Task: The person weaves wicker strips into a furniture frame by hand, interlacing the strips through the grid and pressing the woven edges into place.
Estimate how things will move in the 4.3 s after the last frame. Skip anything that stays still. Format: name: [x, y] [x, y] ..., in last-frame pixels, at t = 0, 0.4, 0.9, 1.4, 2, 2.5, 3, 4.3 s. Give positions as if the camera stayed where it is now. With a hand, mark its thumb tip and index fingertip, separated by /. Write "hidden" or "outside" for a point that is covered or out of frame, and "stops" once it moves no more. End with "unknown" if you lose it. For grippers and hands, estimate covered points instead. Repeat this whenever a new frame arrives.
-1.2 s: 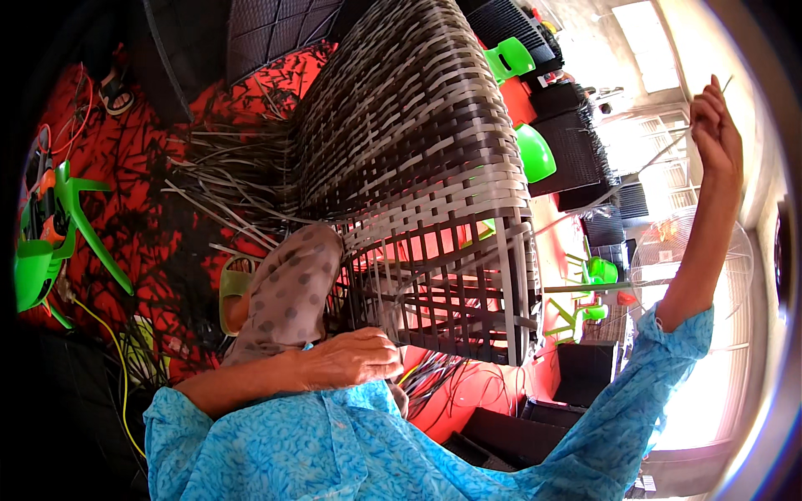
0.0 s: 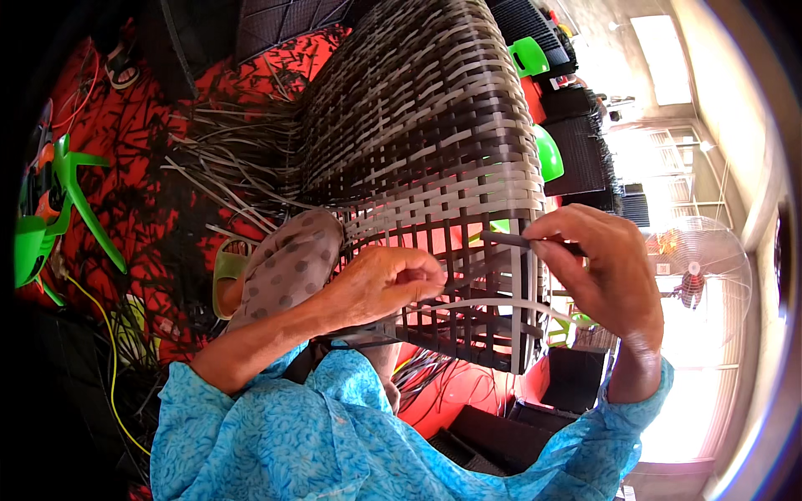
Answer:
dark wicker strip: [511, 239] [639, 258] [451, 251] [588, 253] [592, 244] [591, 239] [417, 252] [383, 294]
left hand: [434, 284]/[440, 279] [456, 256]/[464, 231] [436, 250]/[428, 255] [407, 236]/[432, 243] [435, 254]/[448, 241] [428, 246]/[444, 239] [401, 251]/[395, 259] [367, 250]/[368, 254]
right hand: [549, 241]/[541, 224] [498, 229]/[506, 233] [483, 232]/[474, 221] [455, 254]/[459, 251] [450, 245]/[462, 242] [456, 248]/[465, 243] [445, 226]/[445, 224] [400, 243]/[411, 243]

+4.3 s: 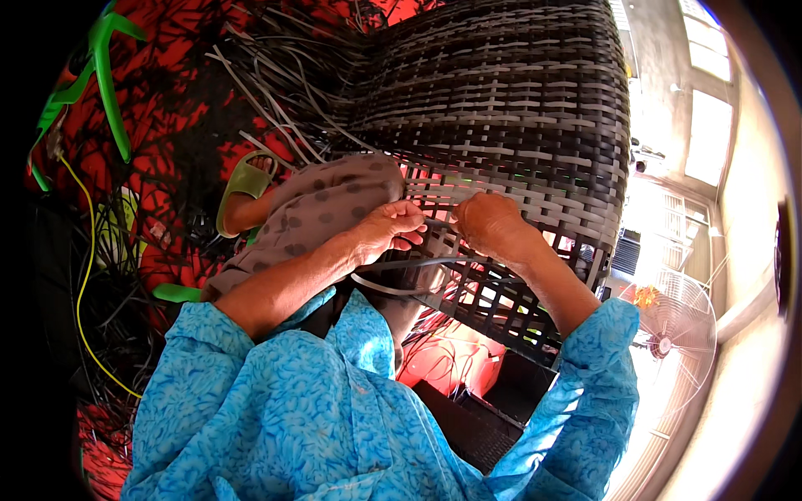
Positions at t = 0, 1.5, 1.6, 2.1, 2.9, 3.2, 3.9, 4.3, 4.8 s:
dark wicker strip: [426, 261] [253, 178] [254, 174] [298, 184] hidden hidden hidden hidden hidden
left hand: [423, 212]/[420, 217] [105, 145]/[104, 142] [107, 144]/[104, 139] [390, 213]/[393, 204] [504, 222]/[511, 201] [551, 243]/[575, 213] [483, 222]/[502, 189] [430, 211]/[444, 184] [382, 180]/[384, 174]
right hand: [461, 218]/[469, 221] [625, 293]/[637, 268] [620, 296]/[632, 270] [542, 318]/[549, 306] [587, 270]/[602, 242] [592, 245]/[599, 220] [596, 263]/[611, 223] [598, 264]/[612, 223] [583, 262]/[600, 225]

